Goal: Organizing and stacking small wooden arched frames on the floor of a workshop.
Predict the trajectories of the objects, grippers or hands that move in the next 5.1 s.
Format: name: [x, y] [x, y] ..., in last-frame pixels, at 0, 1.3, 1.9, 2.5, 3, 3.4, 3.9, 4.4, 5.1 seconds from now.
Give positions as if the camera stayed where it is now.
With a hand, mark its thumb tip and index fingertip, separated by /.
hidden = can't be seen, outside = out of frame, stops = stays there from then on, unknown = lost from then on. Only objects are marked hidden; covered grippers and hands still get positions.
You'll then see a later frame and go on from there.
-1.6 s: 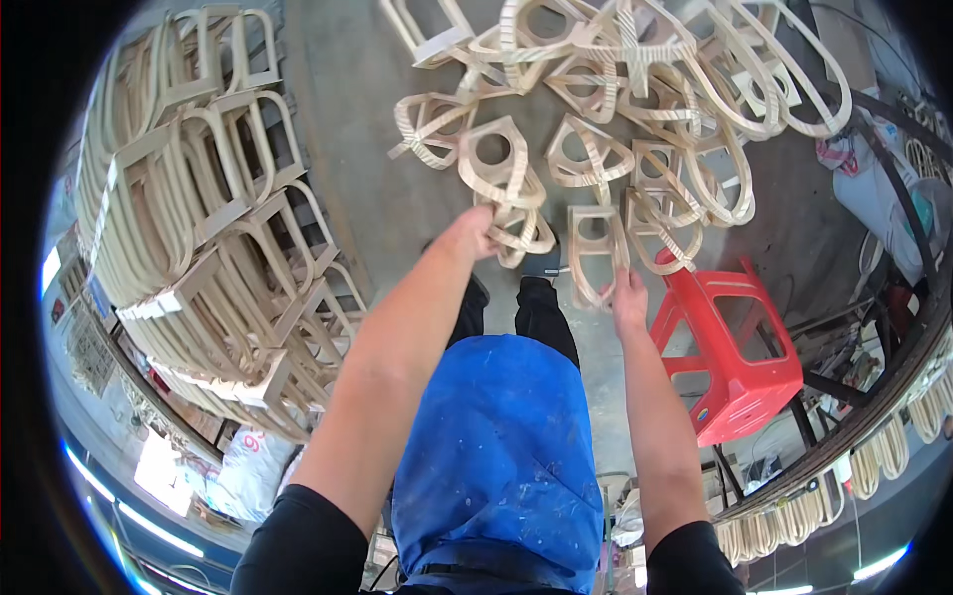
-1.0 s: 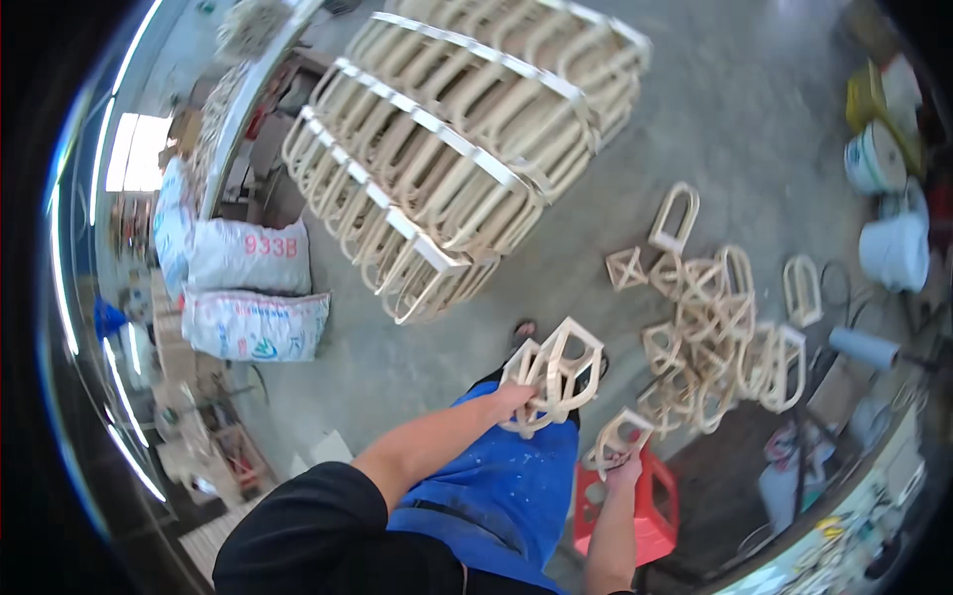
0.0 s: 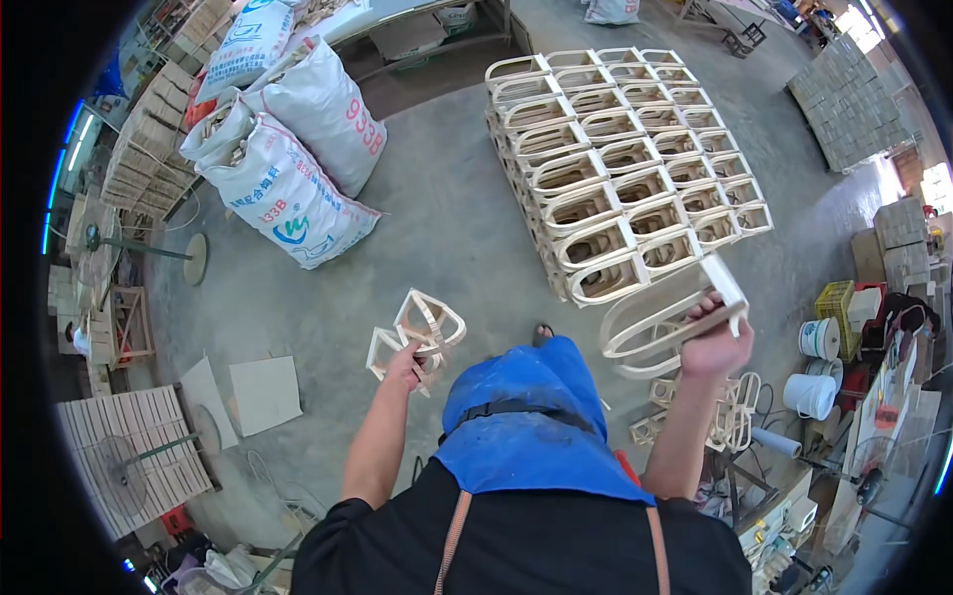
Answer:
small wooden arched frame: [673, 315] [511, 67] [523, 61] [524, 63] [523, 63] [524, 64] [522, 65] [522, 52] [528, 46]
small wooden arched frame: [430, 323] [387, 122] [413, 62] [418, 56] [421, 57] [423, 55] [427, 53] [429, 50] outside
small wooden arched frame: [396, 357] [349, 118] [384, 49] [399, 36] [402, 35] [406, 33] [410, 30] [412, 26] outside
left hand: [436, 347]/[439, 352] [365, 126]/[364, 131] [393, 57]/[391, 61] [399, 45]/[396, 49] [401, 45]/[398, 48] [405, 42]/[401, 46] [408, 41]/[405, 44] [410, 37]/[406, 41] [435, 1]/[437, 4]
right hand: [743, 314]/[727, 293] [486, 85]/[494, 79] [504, 73]/[506, 70] [495, 79]/[501, 74] [496, 78]/[501, 73] [496, 78]/[501, 75] [495, 77]/[500, 76] [492, 62]/[500, 58] outside

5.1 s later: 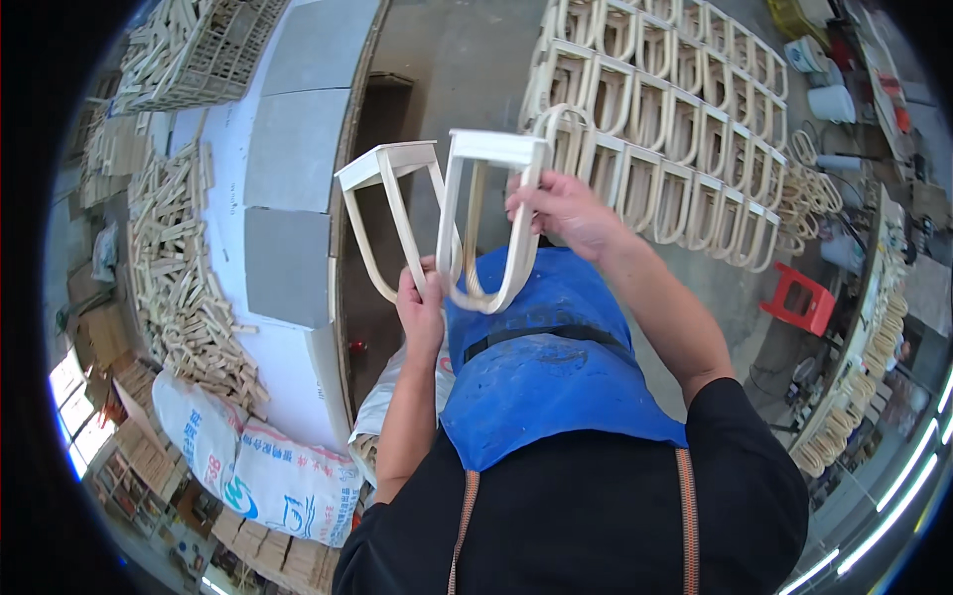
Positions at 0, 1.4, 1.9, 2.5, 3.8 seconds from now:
small wooden arched frame: [491, 217] [619, 169] [601, 174] stops
small wooden arched frame: [393, 219] [461, 250] [457, 280] [460, 258] [679, 193]
left hand: [438, 274]/[433, 267] [454, 270]/[469, 282] [449, 295]/[462, 307] [456, 273]/[468, 289] [692, 172]/[689, 158]
right hand: [524, 194]/[512, 188] [628, 222]/[624, 214] [600, 222]/[597, 218] [598, 222]/[596, 214] [691, 270]/[689, 251]

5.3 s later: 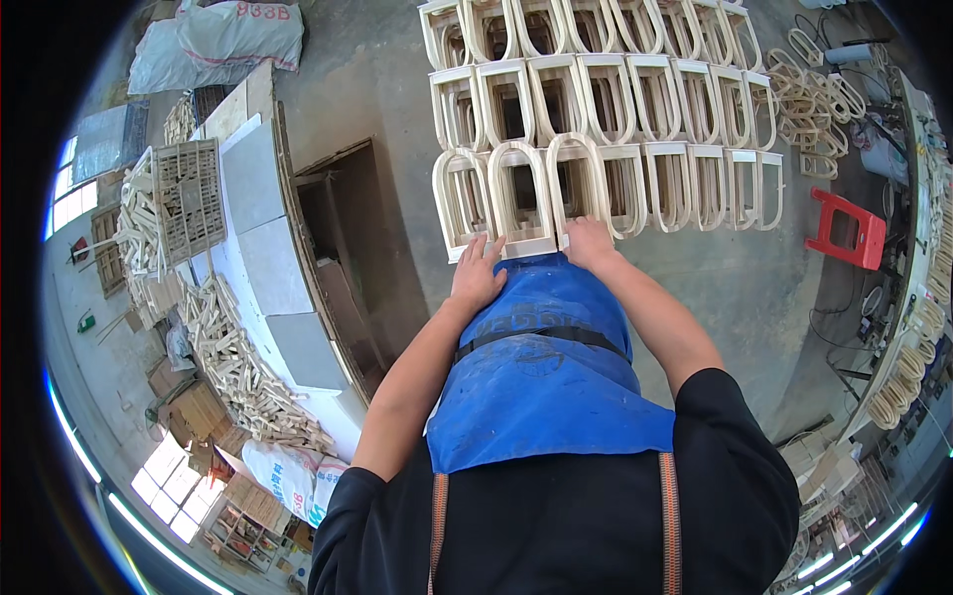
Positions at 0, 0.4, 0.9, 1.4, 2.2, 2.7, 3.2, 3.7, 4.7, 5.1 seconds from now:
small wooden arched frame: hidden hidden hidden hidden hidden hidden [813, 167] [825, 182] [856, 238] [827, 275]
small wooden arched frame: hidden hidden hidden hidden hidden hidden [811, 147] [834, 163] [848, 267] [820, 322]
small wooden arched frame: hidden hidden hidden hidden hidden hidden [816, 139] [842, 157] [835, 295] [807, 358]
right hand: [571, 249]/[573, 235] [586, 251]/[590, 232] [627, 389]/[625, 396] [674, 380]/[666, 385] [792, 364]/[782, 368] [865, 244]/[856, 247] [823, 161]/[814, 163] [833, 176]/[827, 176] [858, 281]/[848, 262] [834, 317]/[822, 302]

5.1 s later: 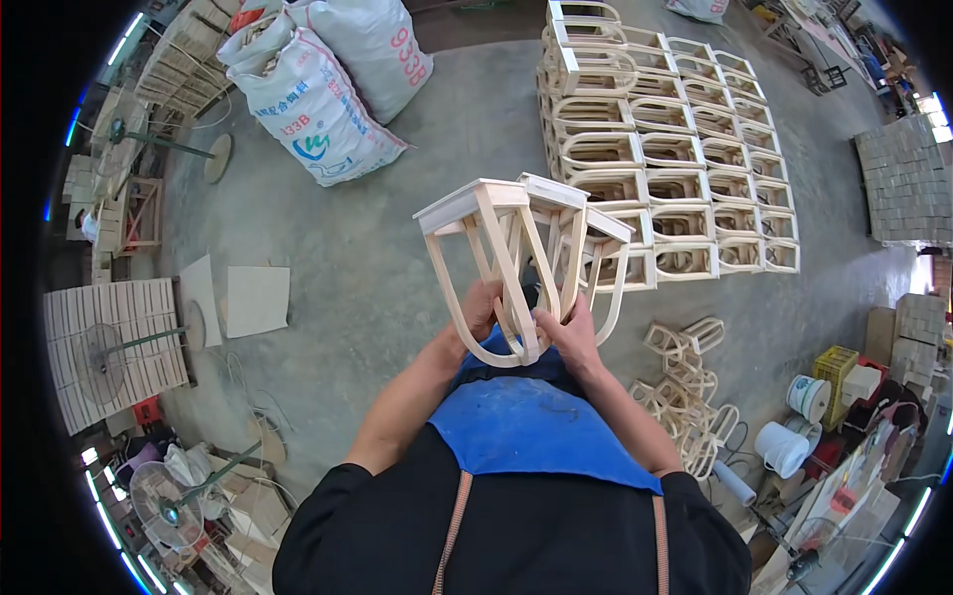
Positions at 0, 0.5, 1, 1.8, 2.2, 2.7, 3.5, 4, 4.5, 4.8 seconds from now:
small wooden arched frame: [599, 272] [576, 182] [626, 107] [603, 118] [601, 115] [603, 115] [605, 112] [616, 105] stops
small wooden arched frame: [546, 253] [482, 162] [425, 127] [406, 86] [428, 54] [422, 60] [405, 85] [405, 80] [398, 92] [396, 95]
small wooden arched frame: [479, 271] [422, 171] [381, 126] [369, 70] [398, 37] [391, 44] [365, 78] [367, 78] [355, 93] [353, 97]
left hand: [515, 278]/[525, 277] [457, 204]/[463, 196] [395, 147]/[406, 149] [377, 120]/[385, 126] [389, 98]/[397, 103] [388, 98]/[390, 105] [392, 130]/[381, 141] [395, 120]/[385, 133] [388, 134]/[387, 142] [376, 146]/[380, 148]
right hand: [545, 309]/[554, 291] [600, 198]/[581, 200] [635, 109]/[628, 103] [570, 136]/[574, 130] [563, 131]/[568, 127] [564, 127]/[571, 123] [568, 122]/[579, 124] [566, 89]/[579, 89] [560, 94]/[570, 98] [561, 94]/[570, 97]

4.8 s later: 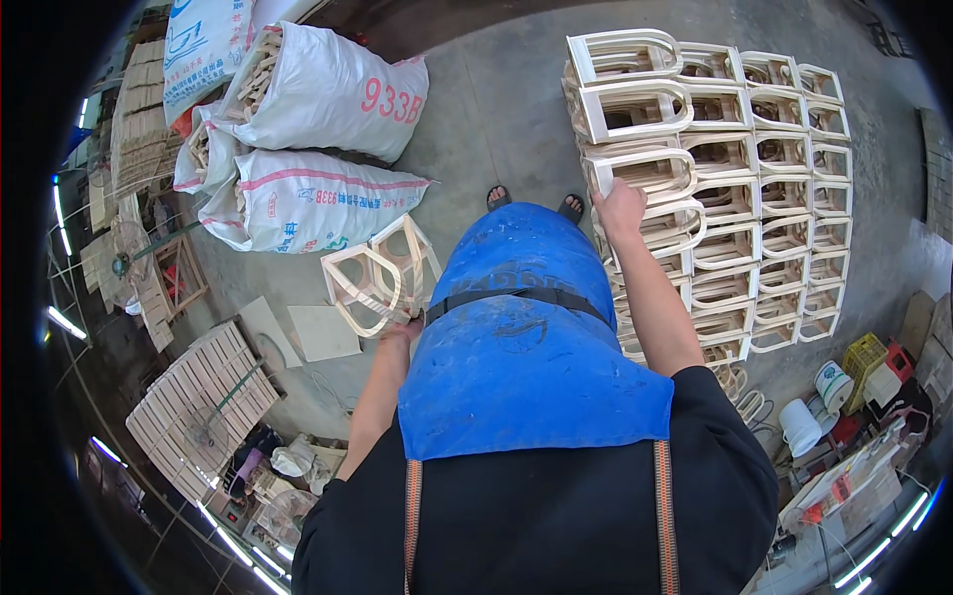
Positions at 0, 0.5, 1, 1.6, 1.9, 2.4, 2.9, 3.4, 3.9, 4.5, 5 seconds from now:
small wooden arched frame: [404, 262] [406, 258] [405, 254] [395, 197] [392, 151] [396, 140] [395, 161] [395, 154] [399, 129] [394, 124] [390, 117]
small wooden arched frame: [360, 290] [359, 289] [357, 288] [352, 226] [342, 173] [344, 160] [345, 188] [344, 181] [348, 154] [341, 145] [338, 141]
left hand: [411, 336]/[414, 330] [417, 332]/[418, 322] [421, 320]/[418, 313] [388, 244]/[395, 243] [383, 206]/[389, 198] [383, 195]/[391, 184] [388, 217]/[397, 211] [395, 203]/[401, 199] [412, 212]/[420, 205] [393, 200]/[403, 199] [397, 191]/[401, 193]
right hand: [599, 195]/[612, 193] [599, 194]/[611, 193] [600, 194]/[615, 191] [601, 184]/[615, 181] [605, 186]/[616, 185] [612, 167]/[629, 163] [591, 144]/[603, 139] [590, 143]/[603, 138] [593, 139]/[609, 136] [580, 87]/[599, 78] [574, 92]/[590, 86]

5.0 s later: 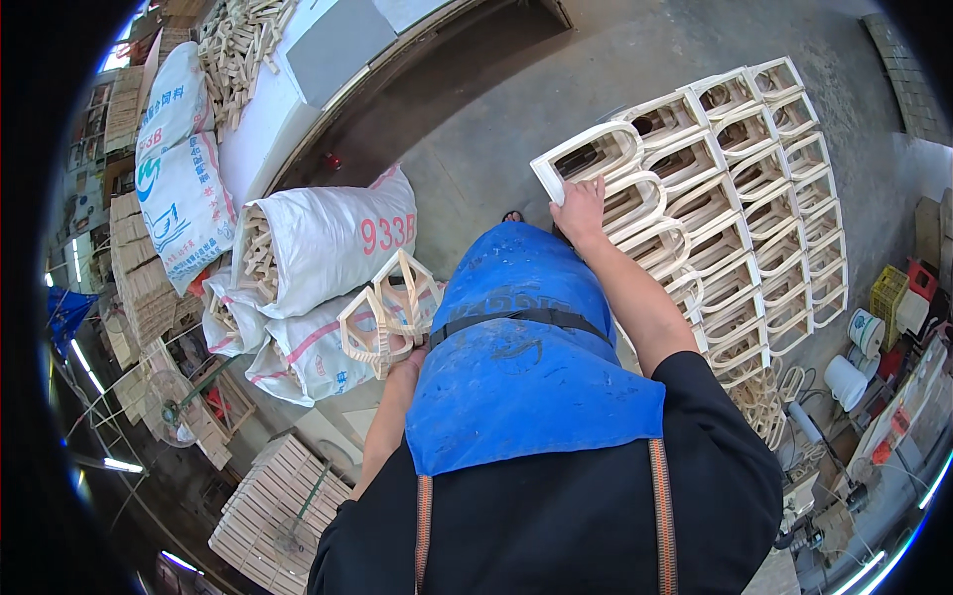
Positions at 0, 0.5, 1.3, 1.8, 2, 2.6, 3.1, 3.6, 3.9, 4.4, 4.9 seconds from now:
small wooden arched frame: [677, 293] [677, 293] [677, 293] [657, 295] [656, 288] [650, 284] [653, 288] [662, 305] stops
small wooden arched frame: [407, 295] [414, 286] [425, 251] [438, 293] [410, 289] [433, 316] [431, 303] [514, 297] [580, 362] [594, 449] [681, 425]
small wooden arched frame: [371, 330] [374, 315] [365, 253] [397, 280] [365, 283] [391, 315] [391, 301] [445, 318] [496, 380] [538, 459] [568, 388]
left hand: [439, 363]/[441, 358] [437, 356]/[435, 343] [387, 279]/[399, 280] [406, 317]/[412, 319] [388, 317]/[394, 318] [404, 375]/[401, 366] [410, 336]/[408, 327] [450, 317]/[455, 296] [501, 359]/[519, 329] [555, 430]/[591, 429] [546, 386]/[565, 371]
right hand: [556, 204]/[569, 191] [550, 206]/[568, 190] [590, 318]/[595, 309] [642, 335]/[647, 338] [641, 321]/[638, 322] [632, 316]/[624, 315] [636, 319]/[630, 318] [610, 350]/[619, 331] [616, 350]/[598, 342] [608, 432]/[603, 429] [698, 439]/[694, 429]

